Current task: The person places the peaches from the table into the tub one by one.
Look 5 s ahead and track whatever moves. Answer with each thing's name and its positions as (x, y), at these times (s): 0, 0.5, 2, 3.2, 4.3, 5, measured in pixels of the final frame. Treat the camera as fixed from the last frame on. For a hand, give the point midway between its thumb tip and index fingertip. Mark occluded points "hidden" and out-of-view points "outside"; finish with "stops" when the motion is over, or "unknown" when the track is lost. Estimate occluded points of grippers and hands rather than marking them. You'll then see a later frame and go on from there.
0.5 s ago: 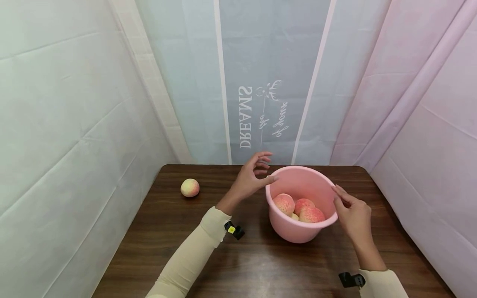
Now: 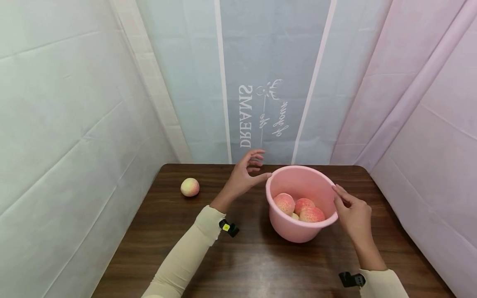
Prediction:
left hand: (272, 163) (264, 164) (246, 165) (235, 164) (227, 163) (216, 162)

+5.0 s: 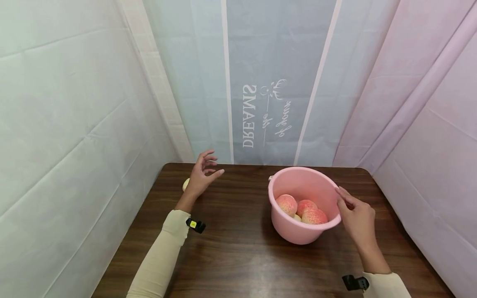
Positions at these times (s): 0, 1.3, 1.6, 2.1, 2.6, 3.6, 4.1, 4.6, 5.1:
left hand: (220, 161) (202, 166) (200, 167) (195, 168) (191, 171) (190, 178) (192, 182) (192, 185) (191, 186)

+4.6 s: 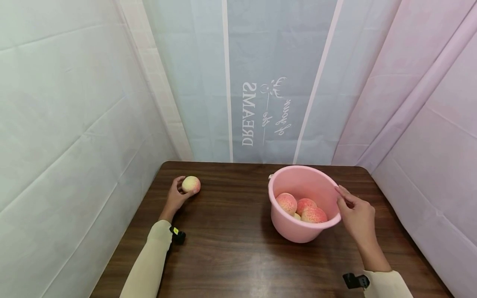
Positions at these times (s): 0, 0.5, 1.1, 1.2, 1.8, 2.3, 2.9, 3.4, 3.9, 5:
yellow and pink peach: (191, 185) (190, 185) (190, 186) (190, 186) (190, 186) (192, 183) (197, 178) (200, 175) (206, 173) (216, 171)
left hand: (191, 185) (190, 186) (191, 186) (191, 187) (190, 187) (192, 183) (197, 178) (202, 175) (208, 173) (216, 171)

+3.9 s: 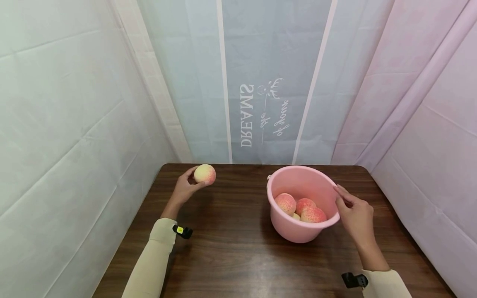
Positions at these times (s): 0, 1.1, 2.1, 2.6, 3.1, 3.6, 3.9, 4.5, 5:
yellow and pink peach: (205, 175) (215, 173) (226, 173) (235, 173) (251, 174) (261, 174) (268, 173) (284, 171) (290, 170)
left hand: (207, 175) (215, 173) (227, 173) (237, 173) (254, 174) (265, 175) (273, 175) (290, 172) (295, 171)

